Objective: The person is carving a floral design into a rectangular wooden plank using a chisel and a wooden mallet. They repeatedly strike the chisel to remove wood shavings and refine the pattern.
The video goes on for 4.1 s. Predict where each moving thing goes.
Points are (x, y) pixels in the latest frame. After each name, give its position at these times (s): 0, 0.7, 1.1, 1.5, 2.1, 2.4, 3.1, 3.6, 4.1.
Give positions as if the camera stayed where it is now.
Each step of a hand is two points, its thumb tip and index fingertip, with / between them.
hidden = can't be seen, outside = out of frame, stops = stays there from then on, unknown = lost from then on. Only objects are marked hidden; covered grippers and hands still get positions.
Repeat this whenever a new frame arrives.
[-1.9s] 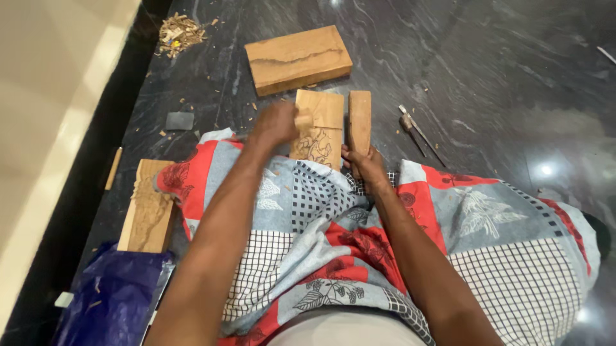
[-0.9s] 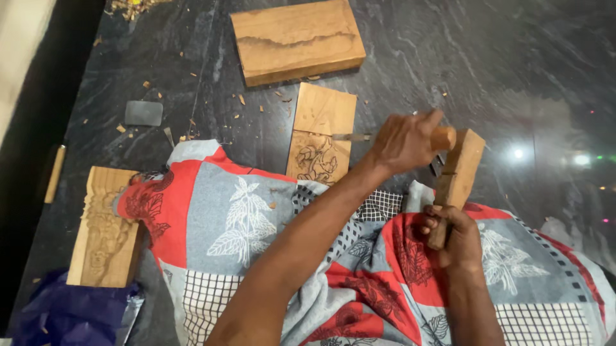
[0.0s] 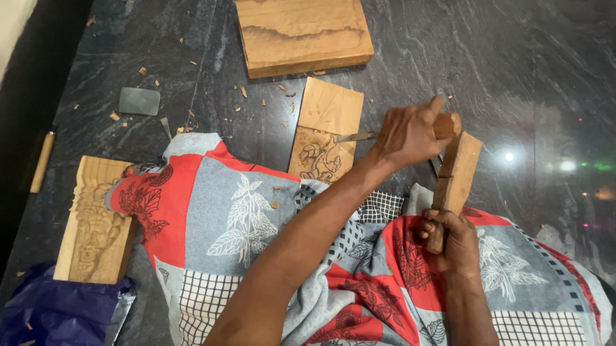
wooden-handled chisel: (400, 133) (397, 125) (397, 124) (393, 122) (350, 79) (346, 81) (333, 76) (332, 87) (345, 93)
wooden mallet: (453, 188) (595, 192) (577, 144) (482, 120) (457, 189) (460, 188) (449, 189) stops
left hand: (448, 132)/(438, 113) (436, 121)/(429, 106) (426, 119)/(427, 101) (428, 117)/(423, 98) (383, 61)/(373, 61) (353, 39)/(355, 44) (363, 38)/(349, 36) (356, 52)/(353, 54) (378, 69)/(372, 71)
right hand: (435, 214)/(438, 208) (574, 175)/(570, 187) (512, 142)/(534, 146) (472, 157)/(499, 146) (429, 209)/(435, 211) (431, 208)/(437, 209) (422, 210)/(428, 210) stops

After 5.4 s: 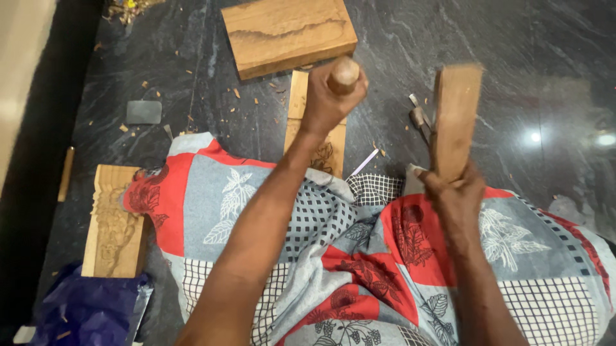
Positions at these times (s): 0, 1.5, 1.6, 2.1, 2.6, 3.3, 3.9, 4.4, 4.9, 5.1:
wooden-handled chisel: (338, 90) (397, 111) (395, 108) (393, 103) (391, 103) (391, 100) (382, 98) (376, 94) (392, 109) (387, 104)
wooden mallet: (454, 133) (468, 180) (467, 179) (528, 150) (472, 95) (476, 98) (519, 75) (498, 80) (501, 128) (500, 127)
left hand: (367, 81)/(363, 80) (438, 109)/(435, 86) (435, 105)/(431, 80) (424, 100)/(421, 80) (421, 96)/(422, 75) (416, 95)/(418, 74) (411, 88)/(410, 73) (413, 81)/(409, 65) (434, 105)/(428, 85) (426, 98)/(417, 75)
right hand: (423, 168)/(441, 159) (444, 199)/(450, 197) (442, 198)/(450, 197) (471, 182)/(482, 182) (470, 126)/(483, 117) (460, 132)/(477, 128) (458, 126)/(480, 114) (456, 126)/(483, 111) (453, 161)/(475, 158) (452, 160)/(474, 159)

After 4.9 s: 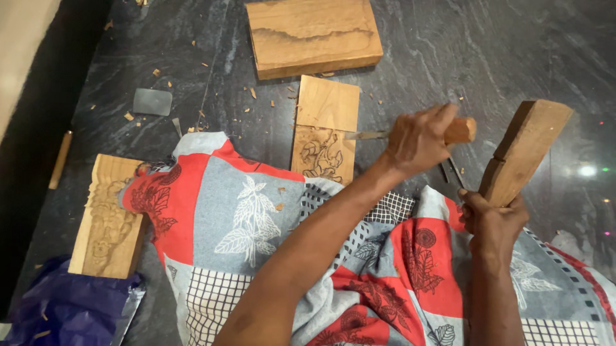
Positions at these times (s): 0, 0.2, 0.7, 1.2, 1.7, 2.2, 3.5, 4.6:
wooden-handled chisel: (411, 133) (406, 126) (403, 123) (401, 121) (400, 122) (400, 133) (395, 132) (390, 133)
wooden mallet: (517, 163) (516, 163) (542, 154) (488, 122) (541, 129) (550, 165) (543, 142) (527, 145)
left hand: (454, 133)/(452, 114) (446, 125)/(441, 102) (439, 118)/(435, 100) (433, 119)/(431, 102) (436, 126)/(429, 106) (443, 131)/(433, 118) (428, 134)/(427, 120) (423, 134)/(423, 119)
right hand: (465, 190)/(487, 190) (464, 189)/(486, 190) (482, 184)/(513, 177) (489, 158)/(511, 150) (473, 166)/(498, 163) (487, 192)/(515, 187) (473, 178)/(497, 172) (509, 165)/(524, 163)

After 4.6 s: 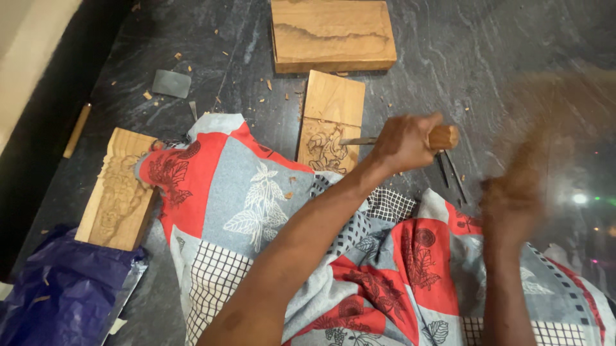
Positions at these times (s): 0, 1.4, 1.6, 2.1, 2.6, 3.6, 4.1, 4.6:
wooden-handled chisel: (400, 139) (394, 135) (394, 125) (391, 124) (402, 135) (394, 121) (392, 124) (365, 95)
wooden mallet: (531, 161) (541, 177) (583, 198) (475, 129) (528, 158) (559, 159) (547, 104) (482, 175)
left hand: (432, 143)/(434, 129) (431, 133)/(428, 120) (434, 125)/(425, 113) (419, 118)/(420, 106) (441, 135)/(435, 122) (438, 116)/(419, 107) (417, 117)/(414, 108) (394, 99)/(400, 81)
right hand: (513, 179)/(527, 179) (485, 202)/(527, 194) (530, 182)/(545, 195) (466, 162)/(491, 155) (470, 185)/(503, 177) (497, 177)/(529, 172) (494, 140)/(503, 137) (445, 209)/(460, 192)

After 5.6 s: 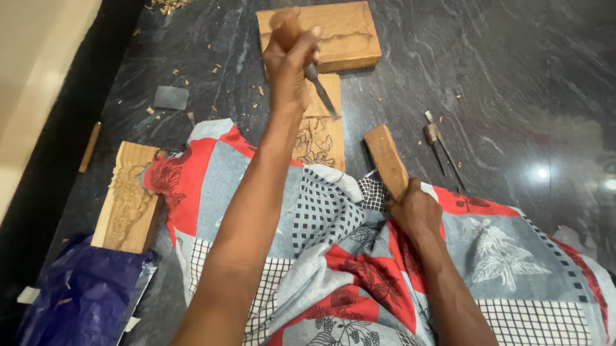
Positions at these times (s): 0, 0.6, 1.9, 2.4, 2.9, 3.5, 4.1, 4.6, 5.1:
wooden-handled chisel: (306, 62) (314, 75) (333, 76) (322, 89) (300, 80) (302, 84) (310, 93) (306, 90) (303, 86)
wooden mallet: (392, 171) (390, 170) hidden (457, 38) (478, 122) (476, 120) (448, 84) (425, 54) (489, 121)
left hand: (320, 29)/(309, 12) (332, 38)/(327, 44) (352, 53)/(344, 56) (339, 64)/(339, 64) (306, 46)/(305, 51) (310, 47)/(307, 55) (324, 69)/(319, 67) (320, 65)/(317, 67) (311, 55)/(309, 53)

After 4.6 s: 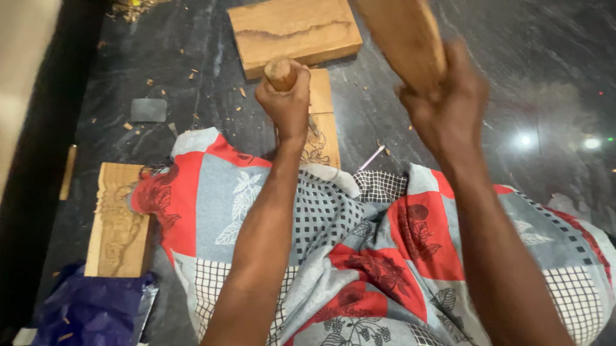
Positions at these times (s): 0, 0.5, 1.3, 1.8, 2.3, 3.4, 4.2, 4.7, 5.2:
wooden-handled chisel: (290, 92) (286, 89) (301, 80) (303, 81) (303, 86) (317, 89) (374, 117) (383, 131) (379, 127)
wooden mallet: (409, 43) (483, 105) (520, 69) hidden hidden (433, 160) (449, 156) (460, 156) (457, 156)
left hand: (301, 65)/(298, 68) (290, 56)/(287, 53) (308, 49)/(304, 51) (313, 55)/(308, 57) (314, 55)/(305, 55) (331, 50)/(326, 55) (411, 109)/(404, 82) (425, 133)/(417, 112) (426, 127)/(411, 109)
right hand: (402, 89)/(430, 56) (435, 153)/(469, 141) (458, 113)/(498, 92) unknown

